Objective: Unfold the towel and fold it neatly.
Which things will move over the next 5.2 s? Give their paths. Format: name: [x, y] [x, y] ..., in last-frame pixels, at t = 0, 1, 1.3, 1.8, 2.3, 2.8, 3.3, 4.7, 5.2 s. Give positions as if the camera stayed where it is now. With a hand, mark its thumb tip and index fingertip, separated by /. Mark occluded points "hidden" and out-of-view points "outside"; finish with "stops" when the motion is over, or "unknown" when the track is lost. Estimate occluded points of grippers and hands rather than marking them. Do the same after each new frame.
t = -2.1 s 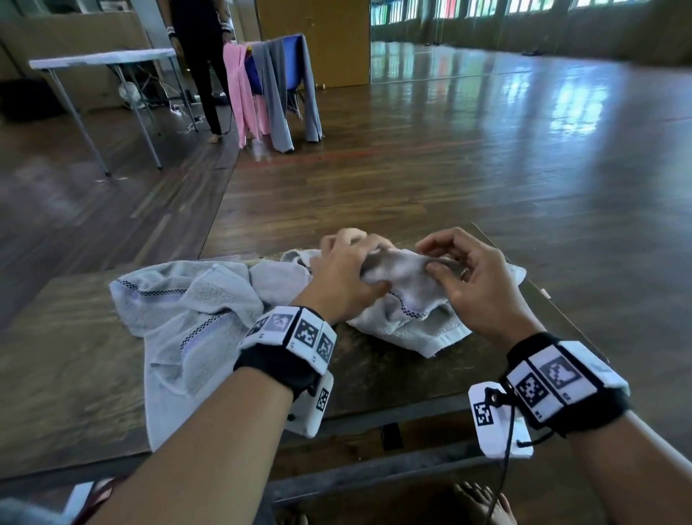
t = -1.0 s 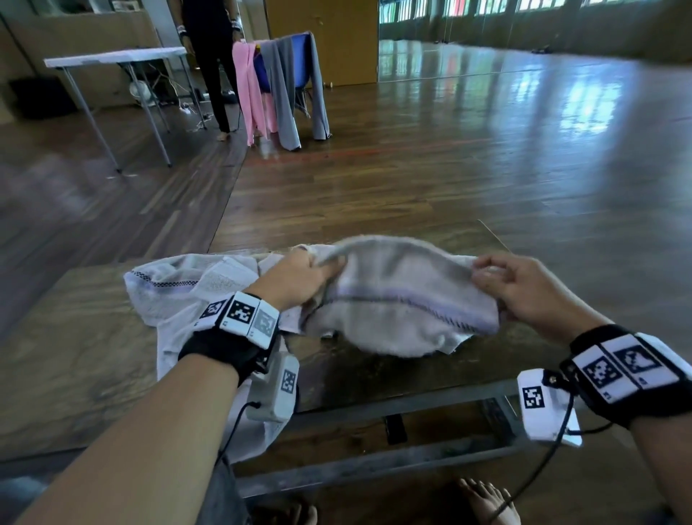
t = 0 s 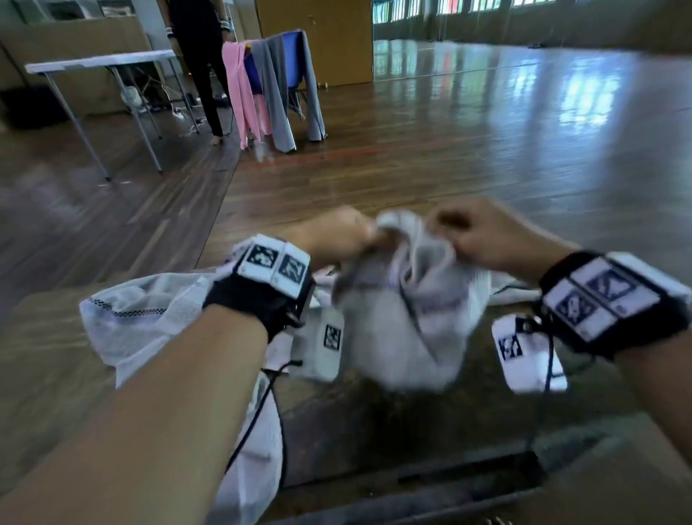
light grey towel with checkered stripe: [409, 303] [349, 214] [359, 233] [365, 251] [388, 326] [397, 335] [384, 332] [388, 349] [393, 338]
left hand: [397, 238]/[375, 256] [279, 199]/[288, 194] [280, 243]/[295, 231] [282, 261]/[276, 277] [273, 335]/[281, 345] [281, 299]/[261, 323] [296, 296]/[277, 319] [297, 283]/[289, 304] [316, 266]/[317, 255]
right hand: [422, 228]/[425, 240] [422, 188]/[419, 187] [437, 209]/[434, 206] [456, 244]/[447, 244] [502, 309]/[497, 311] [485, 302]/[489, 309] [449, 287]/[452, 294] [430, 287]/[436, 293] [440, 266]/[437, 268]

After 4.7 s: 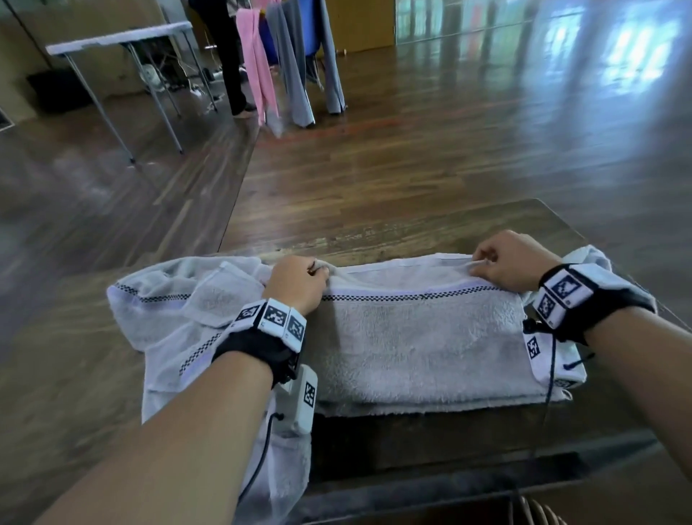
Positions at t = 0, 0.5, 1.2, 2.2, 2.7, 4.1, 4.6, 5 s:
light grey towel with checkered stripe: [419, 338] [427, 329] [469, 380] [468, 345] [463, 344] [451, 334] [467, 323] [468, 326]
left hand: [322, 267]/[313, 290] [342, 250]/[343, 238] [484, 318]/[465, 313] [479, 236]/[464, 236] [466, 240]/[453, 244] [425, 268]/[423, 257] [380, 286]/[364, 280] [376, 261]/[362, 273]
right hand: [466, 271]/[473, 277] [482, 249]/[479, 252] [510, 300]/[493, 306] [476, 248]/[470, 242] [468, 242]/[462, 238] [542, 225]/[542, 232] [611, 200]/[610, 203] [616, 241]/[613, 244]

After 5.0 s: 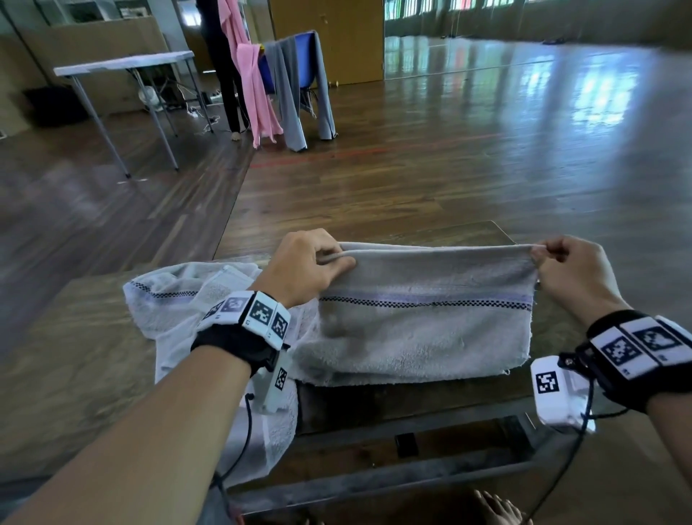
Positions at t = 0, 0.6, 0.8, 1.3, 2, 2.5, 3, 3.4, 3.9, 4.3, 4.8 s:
light grey towel with checkered stripe: [424, 314] [417, 341] [424, 339] [432, 330] [423, 344] [427, 339] [418, 330] [406, 325] [394, 332] [391, 337] [400, 308]
left hand: [354, 261]/[343, 270] [359, 302]/[353, 303] [362, 269]/[350, 286] [367, 260]/[355, 278] [376, 310]/[358, 312] [370, 304]/[362, 306] [338, 284]/[339, 280] [324, 269]/[323, 269] [298, 291]/[299, 285] [294, 308]/[294, 303] [286, 245]/[293, 243]
right hand: [533, 251]/[529, 253] [515, 292]/[513, 298] [513, 295]/[512, 303] [524, 292]/[520, 299] [528, 305]/[529, 314] [532, 290]/[530, 302] [519, 272]/[515, 278] [509, 267]/[504, 271] [483, 274]/[477, 279] [452, 283]/[460, 294] [520, 232]/[519, 235]

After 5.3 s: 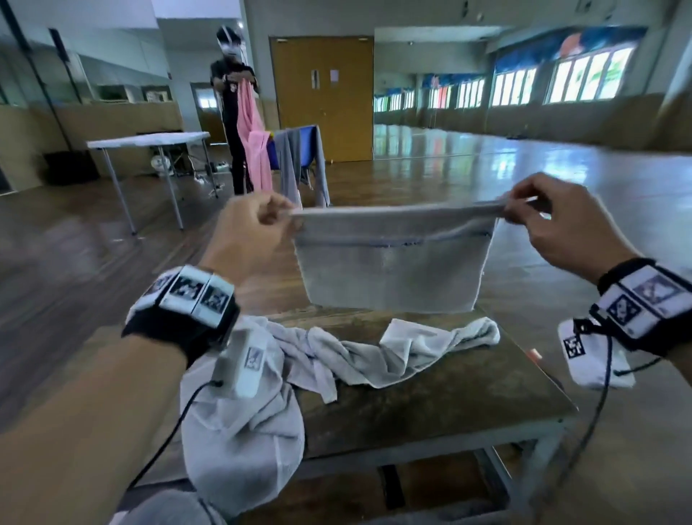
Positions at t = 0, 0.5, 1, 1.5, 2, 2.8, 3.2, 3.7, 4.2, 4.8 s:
light grey towel with checkered stripe: [395, 258] [393, 398] [391, 375] [390, 371] [394, 344] [395, 371] [395, 371] [387, 370] [394, 370] [396, 373]
left hand: [296, 218]/[297, 215] [319, 418]/[310, 416] [322, 342]/[316, 343] [322, 339]/[321, 333] [326, 308]/[327, 306] [335, 384]/[308, 382] [335, 386]/[310, 391] [332, 343]/[325, 342] [380, 382]/[379, 349] [377, 389]/[356, 350]
right hand: [505, 205]/[507, 207] [491, 413]/[492, 420] [456, 337]/[458, 341] [453, 334]/[451, 333] [472, 314]/[471, 316] [472, 391]/[495, 404] [470, 387]/[484, 382] [402, 379]/[416, 388] [386, 385]/[384, 349] [385, 391]/[397, 348]

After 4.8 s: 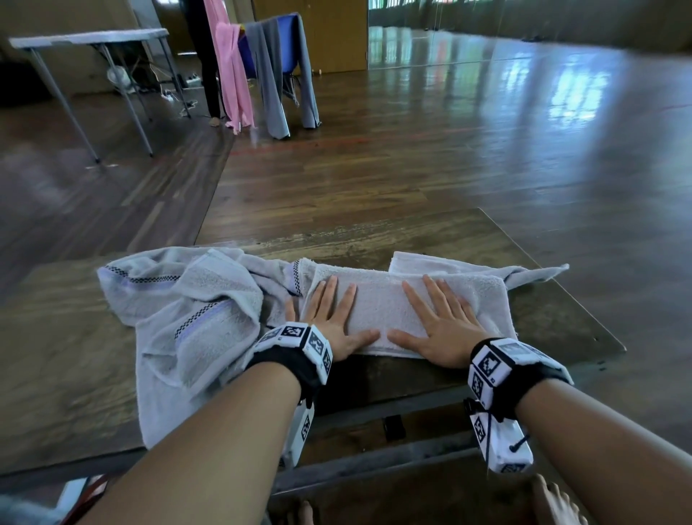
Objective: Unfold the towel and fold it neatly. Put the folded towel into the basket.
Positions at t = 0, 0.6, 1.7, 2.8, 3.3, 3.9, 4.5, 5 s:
light grey towel with checkered stripe: [402, 312] [397, 311] [478, 313] [476, 314] [465, 312] [449, 312] [461, 298] [296, 221]
left hand: [379, 332]/[352, 285] [346, 291]/[329, 292] [509, 330]/[499, 295] [473, 330]/[476, 311] [454, 308]/[437, 277] [451, 319]/[421, 272] [460, 271]/[448, 286] [263, 151]/[275, 175]
right hand: [389, 334]/[403, 281] [401, 323]/[414, 274] [483, 248]/[461, 282] [477, 331]/[502, 320] [505, 322]/[505, 285] [452, 316]/[479, 279] [460, 307]/[489, 266] [334, 204]/[386, 183]

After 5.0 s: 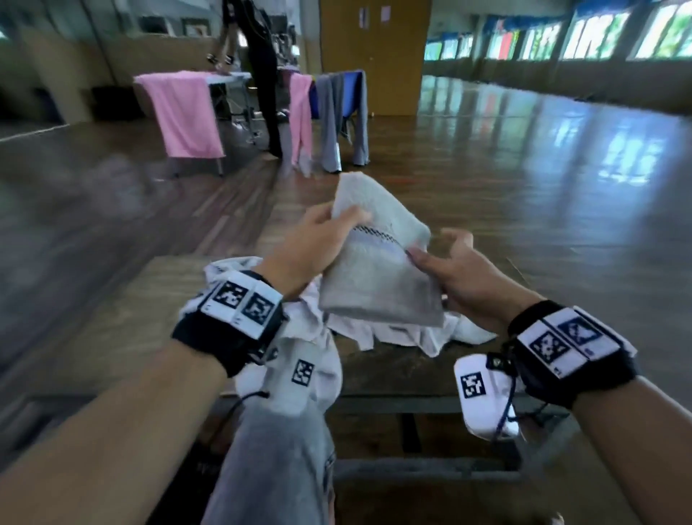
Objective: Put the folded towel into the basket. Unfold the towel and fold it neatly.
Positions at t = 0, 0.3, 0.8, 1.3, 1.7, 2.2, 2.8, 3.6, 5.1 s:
light grey towel with checkered stripe: [378, 254] [157, 282] outside outside outside outside hidden hidden hidden
light grey towel with checkered stripe: [416, 336] hidden hidden hidden hidden hidden hidden [458, 315] [438, 289]
left hand: [373, 216]/[377, 229] [92, 263]/[101, 269] outside outside outside outside [146, 341]/[157, 343] [441, 323]/[433, 326] [426, 251]/[426, 274]
right hand: [403, 247]/[434, 235] [189, 259]/[222, 218] [146, 504]/[161, 453] [200, 506]/[197, 482] outside/[200, 503] [175, 517]/[184, 498] [106, 299]/[109, 304] [471, 331]/[475, 326] [449, 297]/[452, 280]

